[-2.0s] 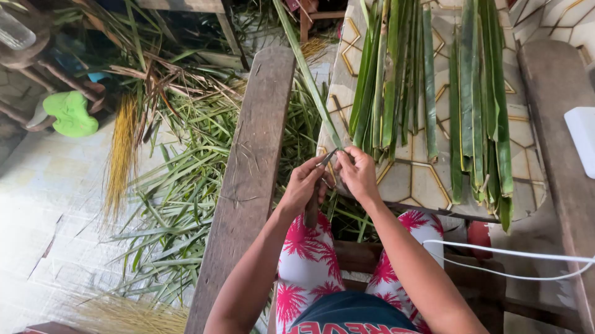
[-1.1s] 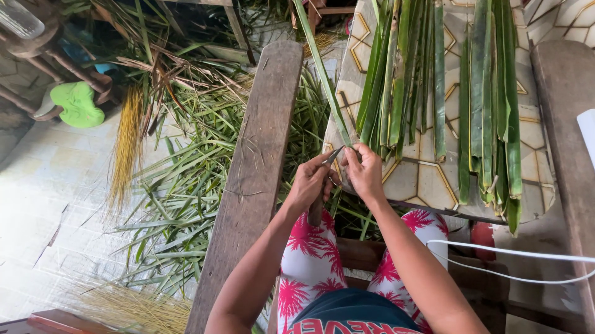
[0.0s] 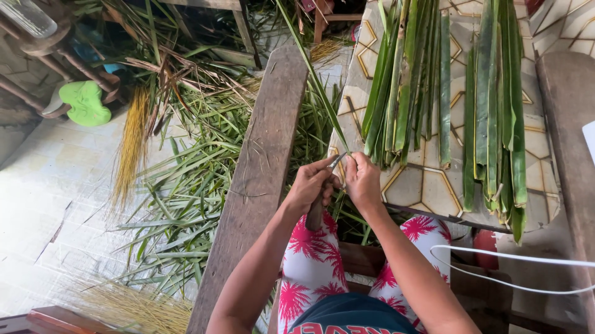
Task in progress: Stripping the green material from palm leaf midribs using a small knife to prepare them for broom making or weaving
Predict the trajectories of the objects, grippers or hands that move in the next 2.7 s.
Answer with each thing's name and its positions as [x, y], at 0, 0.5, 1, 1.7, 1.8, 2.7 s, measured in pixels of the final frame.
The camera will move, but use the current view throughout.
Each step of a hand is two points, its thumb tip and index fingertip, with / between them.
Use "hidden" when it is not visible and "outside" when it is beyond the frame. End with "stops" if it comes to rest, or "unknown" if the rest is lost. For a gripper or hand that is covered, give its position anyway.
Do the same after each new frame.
small knife with dark wooden handle: [320, 187] [318, 185] [316, 183] [306, 180] [301, 178] [292, 176]
long palm leaf with thin midrib: [312, 74] [267, 80] [266, 82] [282, 99] [283, 106] [295, 143]
left hand: [330, 171]/[336, 157] [329, 168]/[334, 156] [327, 164]/[330, 156] [315, 157]/[318, 152] [309, 155]/[312, 150] [298, 153]/[304, 150]
right hand: [348, 157]/[347, 166] [339, 163]/[339, 169] [336, 165]/[339, 171] [336, 189]/[341, 188] [336, 194]/[341, 193] [368, 245]/[367, 238]

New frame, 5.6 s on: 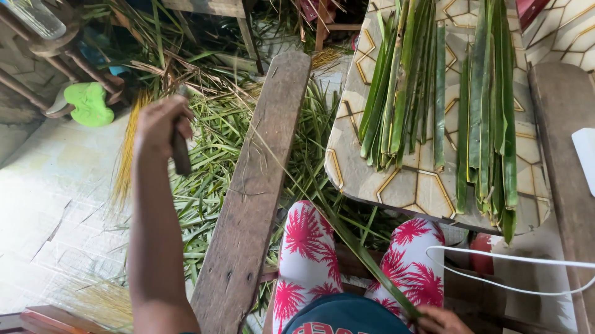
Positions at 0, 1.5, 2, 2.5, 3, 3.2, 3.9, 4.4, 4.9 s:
small knife with dark wooden handle: [178, 135] [275, 193] [280, 200] [278, 196] [276, 197] [298, 217] [300, 201] [301, 191] [301, 194]
long palm leaf with thin midrib: [316, 209] [245, 149] [253, 142] [265, 156] [293, 193] [305, 181] [316, 174] [318, 166] [316, 162]
left hand: [184, 101]/[187, 110] [281, 172]/[285, 182] [293, 178]/[293, 187] [283, 174]/[286, 181] [280, 175]/[283, 181] [313, 195]/[313, 202] [307, 181]/[315, 173] [310, 170]/[314, 163] [311, 174]/[316, 165]
right hand: [419, 320]/[408, 313] [352, 198]/[348, 206] [328, 205]/[317, 211] [326, 221]/[321, 226] [373, 267]/[364, 264] [358, 245]/[349, 243] [347, 213]/[343, 213] [343, 206]/[341, 204] [318, 174]/[320, 173]

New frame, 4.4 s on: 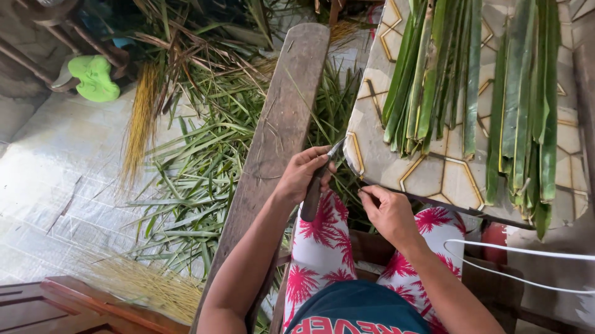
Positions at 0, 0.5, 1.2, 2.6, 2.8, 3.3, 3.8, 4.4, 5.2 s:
small knife with dark wooden handle: [318, 178] [318, 182] [320, 179] [323, 180] [322, 179] [310, 174] [298, 171] [290, 168] [281, 162]
long palm leaf with thin midrib: [337, 153] [335, 149] [339, 156] [338, 157] [338, 155] [328, 156] [329, 174] [332, 180] [339, 188]
left hand: [328, 156]/[332, 149] [330, 161]/[334, 152] [334, 159]/[336, 150] [335, 159]/[336, 154] [334, 158]/[336, 153] [321, 151]/[322, 146] [307, 146]/[308, 142] [295, 144]/[300, 139] [287, 141]/[290, 135]
right hand: [362, 196]/[360, 194] [337, 161]/[339, 160] [338, 158]/[342, 164] [338, 157]/[340, 163] [340, 155]/[342, 164] [342, 168]/[339, 176] [358, 200]/[353, 208] [377, 235]/[370, 241] [401, 260]/[393, 267]

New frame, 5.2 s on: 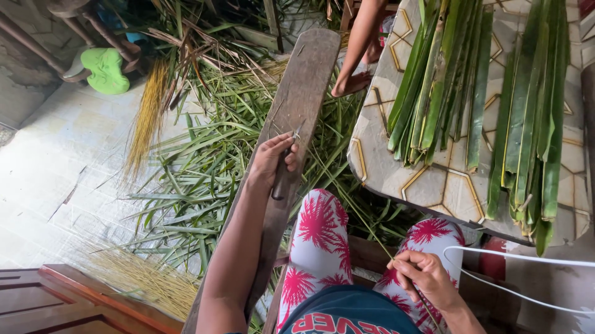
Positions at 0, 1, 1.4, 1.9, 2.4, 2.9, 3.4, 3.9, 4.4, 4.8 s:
small knife with dark wooden handle: [284, 161] [312, 186] [301, 179] [299, 175] [324, 187] [322, 186] [268, 169] [315, 180] [321, 186] [313, 178]
long palm leaf with thin midrib: [339, 190] [365, 211] [378, 207] [377, 186] [366, 169] [348, 168] [353, 160] [349, 158] [348, 165] [347, 165]
left hand: [291, 141]/[295, 136] [324, 168]/[338, 150] [322, 160]/[320, 161] [313, 153]/[316, 142] [342, 168]/[347, 158] [335, 170]/[339, 153] [288, 157]/[285, 159] [333, 162]/[340, 148] [339, 169]/[345, 159] [331, 161]/[335, 152]
right hand: [396, 265]/[389, 271] [373, 232]/[371, 225] [381, 220]/[376, 217] [381, 187]/[371, 189] [369, 166]/[364, 169] [343, 166]/[341, 168] [354, 156]/[350, 157] [355, 157]/[352, 160] [352, 165]/[351, 166] [352, 169]/[351, 173]

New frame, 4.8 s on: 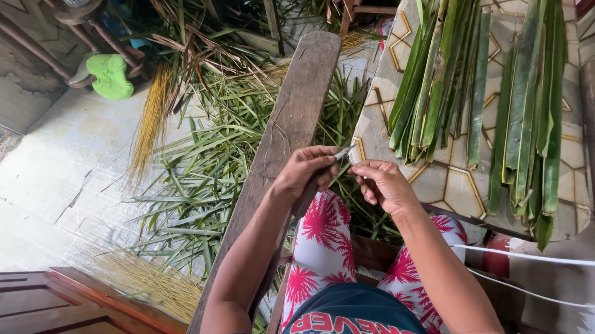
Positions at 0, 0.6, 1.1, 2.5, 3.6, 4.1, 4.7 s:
small knife with dark wooden handle: [315, 177] [296, 167] [284, 167] [324, 191] [296, 173] [263, 159] [299, 171]
long palm leaf with thin midrib: [348, 163] [347, 182] [347, 192] [361, 174] [351, 190] [361, 213] [371, 197]
left hand: [332, 159]/[336, 151] [306, 145]/[311, 137] [295, 143]/[299, 135] [343, 178]/[352, 170] [309, 150]/[314, 139] [270, 137]/[273, 125] [311, 158]/[313, 138]
right hand: [353, 168]/[352, 171] [362, 191]/[362, 198] [382, 224]/[380, 229] [368, 183]/[360, 188] [369, 211]/[364, 217] [389, 244]/[386, 249] [372, 211]/[364, 211]

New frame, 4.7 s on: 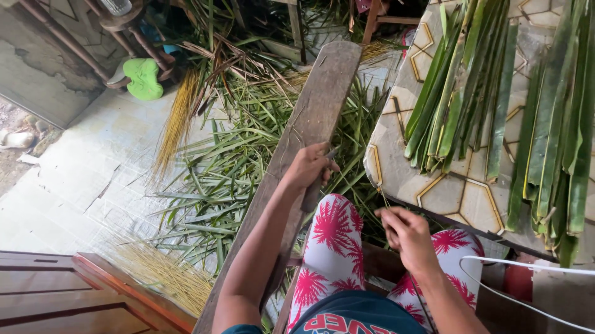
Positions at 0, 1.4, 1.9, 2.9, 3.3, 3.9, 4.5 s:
small knife with dark wooden handle: [314, 174] [324, 172] [320, 166] [344, 178] [340, 179] stops
long palm leaf with thin midrib: [385, 204] [348, 154] [339, 162] [369, 159] [361, 162] [367, 168] [366, 174]
left hand: [327, 162]/[330, 143] [342, 152]/[338, 144] [336, 148]/[334, 149] [360, 163]/[368, 160] [356, 162]/[362, 158] [361, 172]/[365, 166] [358, 169]/[361, 166]
right hand: [386, 218]/[377, 218] [344, 162]/[336, 156] [353, 182]/[347, 178] [377, 191]/[373, 190] [375, 197]/[369, 196] [375, 179]/[372, 177] [373, 182]/[369, 180]

